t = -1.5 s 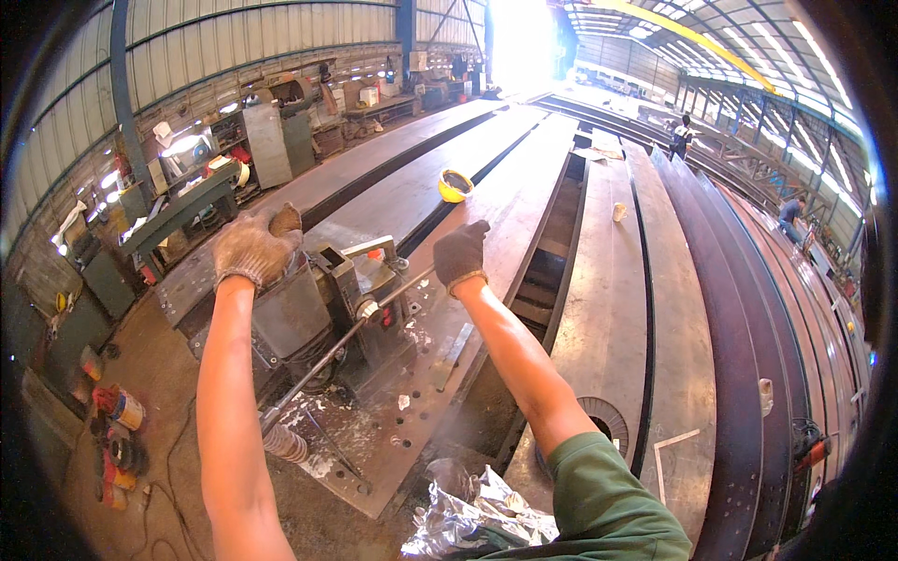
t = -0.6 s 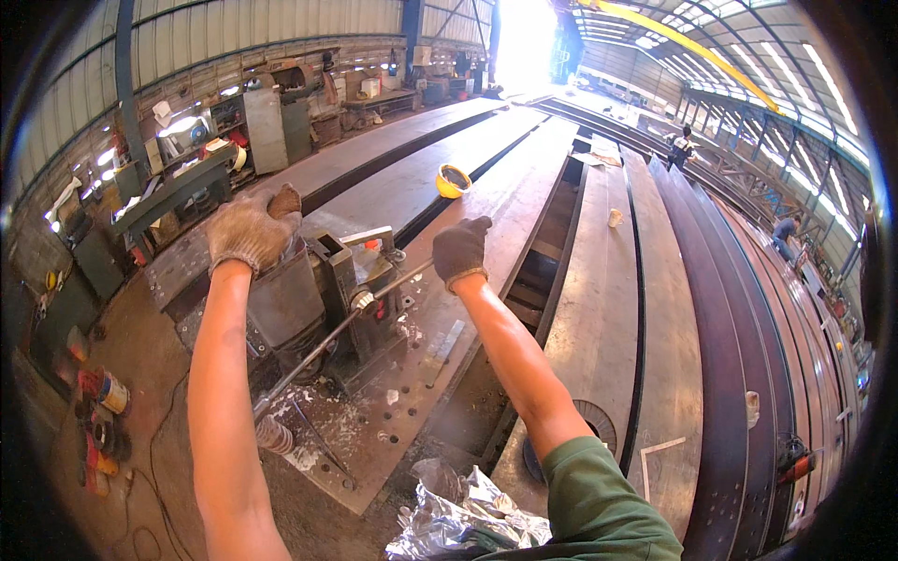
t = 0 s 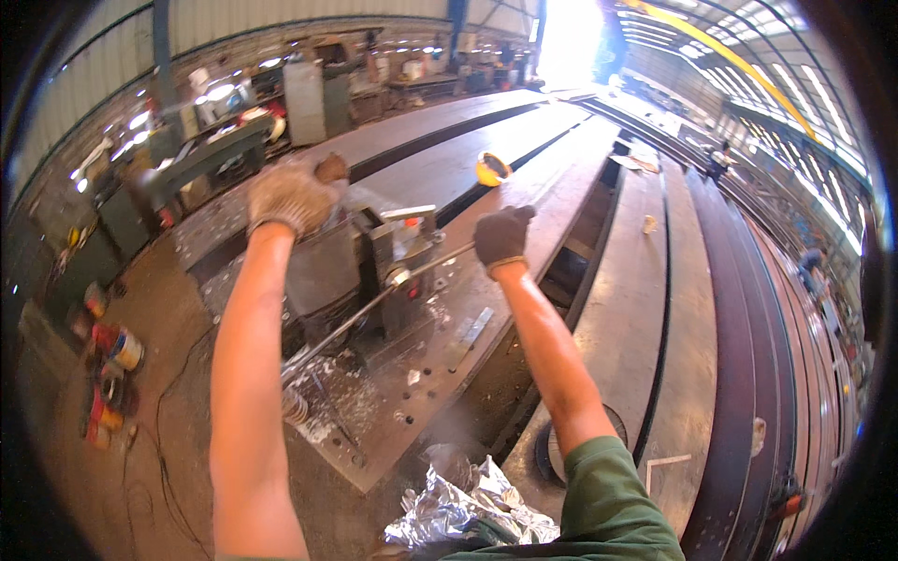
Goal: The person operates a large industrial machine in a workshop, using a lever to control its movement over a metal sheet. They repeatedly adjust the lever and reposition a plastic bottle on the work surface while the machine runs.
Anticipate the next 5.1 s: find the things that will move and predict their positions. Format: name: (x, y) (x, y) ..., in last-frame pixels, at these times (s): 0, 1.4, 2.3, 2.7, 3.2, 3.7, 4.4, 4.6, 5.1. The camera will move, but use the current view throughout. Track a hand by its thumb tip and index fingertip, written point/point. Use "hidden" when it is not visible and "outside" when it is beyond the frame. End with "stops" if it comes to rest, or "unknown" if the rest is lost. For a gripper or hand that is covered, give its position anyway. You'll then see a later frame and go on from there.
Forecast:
right hand: (489, 226)/(495, 229) (486, 227)/(500, 230) (477, 241)/(494, 233) (475, 243)/(499, 232) (477, 242)/(503, 235) (474, 240)/(504, 236) (471, 237)/(503, 230) stops

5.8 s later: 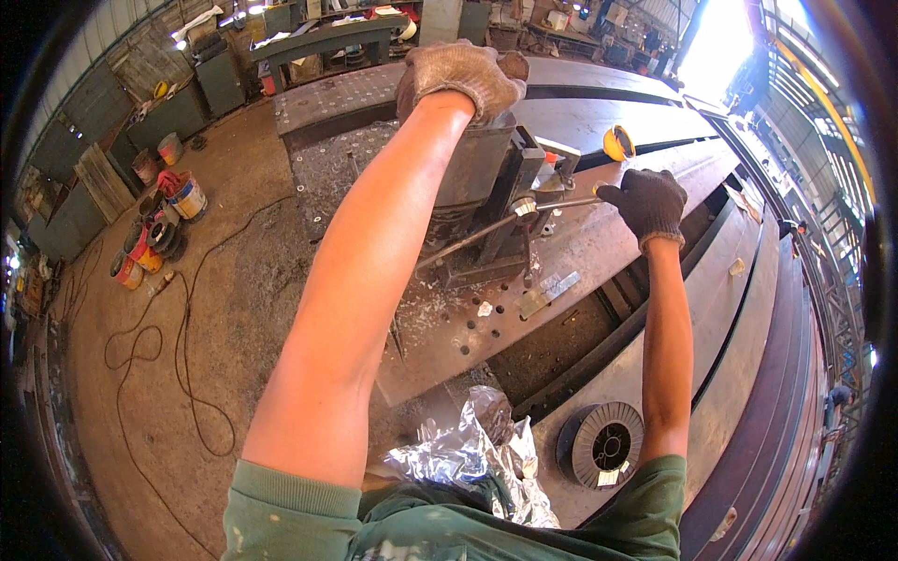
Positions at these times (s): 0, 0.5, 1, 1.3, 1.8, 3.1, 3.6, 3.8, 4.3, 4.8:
left hand: (515, 84)/(483, 58) (516, 86)/(484, 59) (515, 87)/(485, 58) (513, 88)/(484, 58) (511, 86)/(486, 60) (517, 87)/(487, 59) (402, 54)/(380, 32) (261, 178)/(248, 181) (372, 356)/(361, 347) (504, 454)/(504, 433)
right hand: (603, 193)/(630, 194) (605, 192)/(631, 192) (605, 193)/(632, 194) (604, 193)/(632, 193) (603, 192)/(631, 192) (604, 192)/(632, 193) (603, 204)/(631, 199) (602, 215)/(630, 205) stops

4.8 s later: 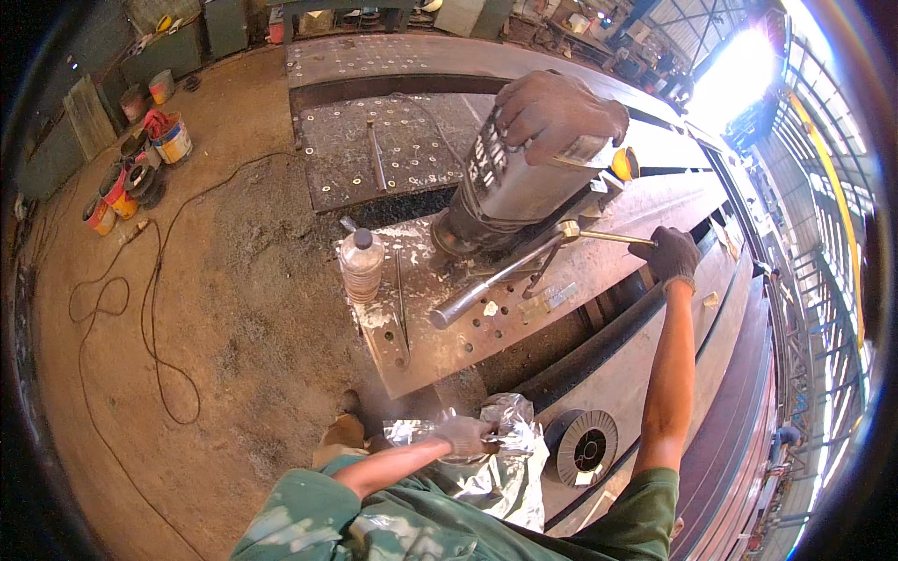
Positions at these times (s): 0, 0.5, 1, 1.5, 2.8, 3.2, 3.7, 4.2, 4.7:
clear plastic bottle with dark cap: (362, 266) (362, 266) (362, 266) (368, 274) (473, 368) (457, 367) (454, 365) (402, 317) (331, 200)
left hand: (497, 450)/(496, 429) (499, 435)/(494, 412) (412, 390)/(405, 381) (365, 305)/(331, 287) (451, 343)/(462, 349) (444, 344)/(453, 351) (445, 343)/(453, 352) (403, 321)/(391, 309) (346, 213)/(314, 199)
right hand: (633, 248)/(658, 248) (635, 248)/(656, 247) (627, 241)/(649, 239) (562, 245)/(587, 228) (546, 221)/(575, 220) (544, 219)/(575, 217) (541, 224)/(576, 221) (548, 225)/(575, 224) (560, 233)/(580, 230)

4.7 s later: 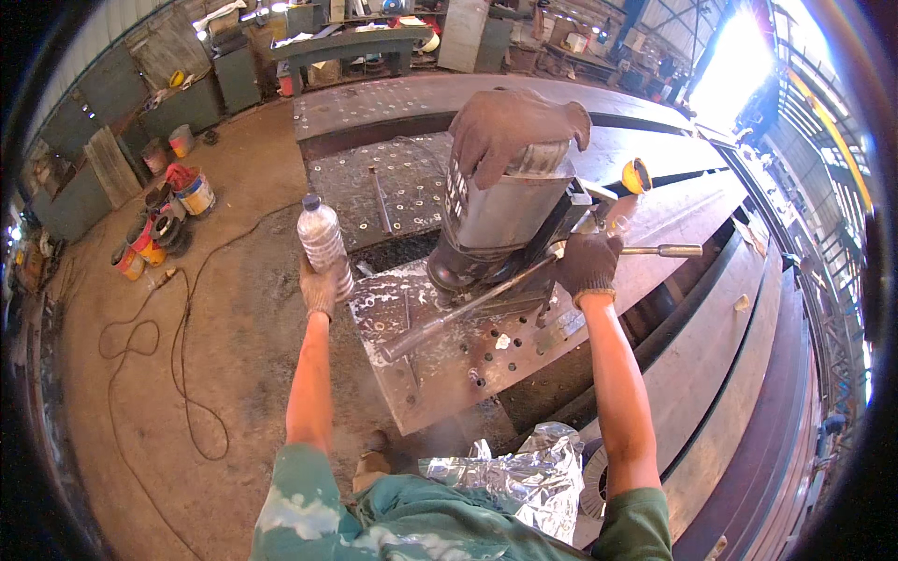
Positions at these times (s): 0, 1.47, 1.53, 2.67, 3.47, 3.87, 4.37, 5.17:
three-spoke metal drill feed lever: (558, 251) (549, 245) (548, 244) (554, 257) (529, 236) (524, 236) (575, 272) (564, 248)
clear plastic bottle with dark cap: (324, 247) (345, 264) stops
thin dark metal hook rod: (408, 344) (408, 344) (410, 346) (441, 371) (441, 371) (441, 371) (441, 371) hidden
left hand: (343, 259)/(314, 248) (415, 391)/(415, 385) (424, 382)/(422, 377) (292, 418)/(306, 418) (436, 340)/(433, 318) (438, 320)/(417, 297) (399, 370)/(382, 359) (370, 288)/(386, 278)
right hand: (557, 254)/(578, 248) (551, 242)/(569, 239) (549, 244)/(570, 240) (495, 306)/(488, 310) (522, 273)/(513, 271) (527, 273)/(508, 265) (507, 319)/(507, 319) (652, 235)/(655, 236)

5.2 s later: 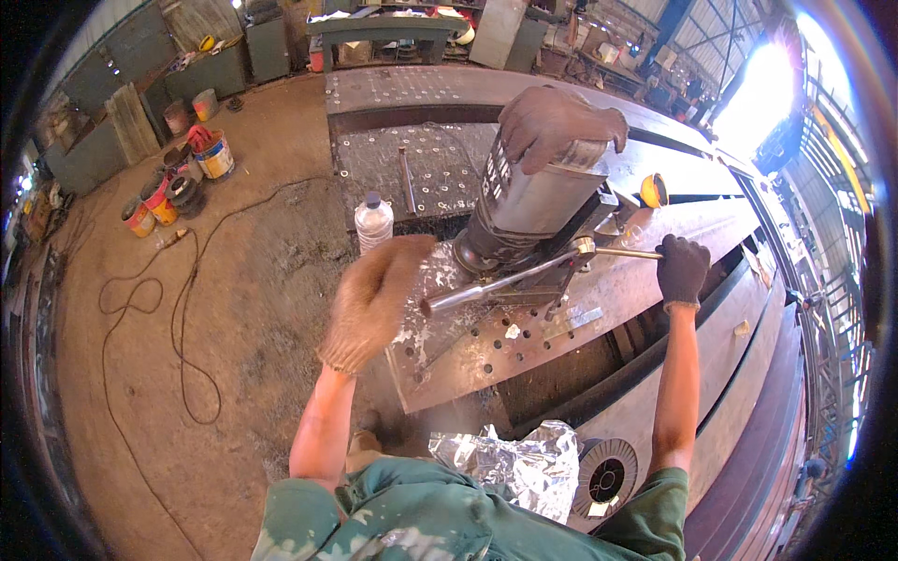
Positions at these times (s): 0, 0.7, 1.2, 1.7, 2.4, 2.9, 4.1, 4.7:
left hand: (411, 259)/(424, 252) (462, 320)/(438, 310) (460, 316)/(435, 312) (461, 316)/(436, 313) (447, 308)/(434, 305) (429, 308)/(426, 307) (406, 324)/(412, 313) (405, 327)/(411, 315)
right hand: (665, 248)/(668, 249) (574, 255)/(596, 231) (565, 259)/(592, 232) (561, 261)/(586, 233) (465, 414)/(469, 410) stops

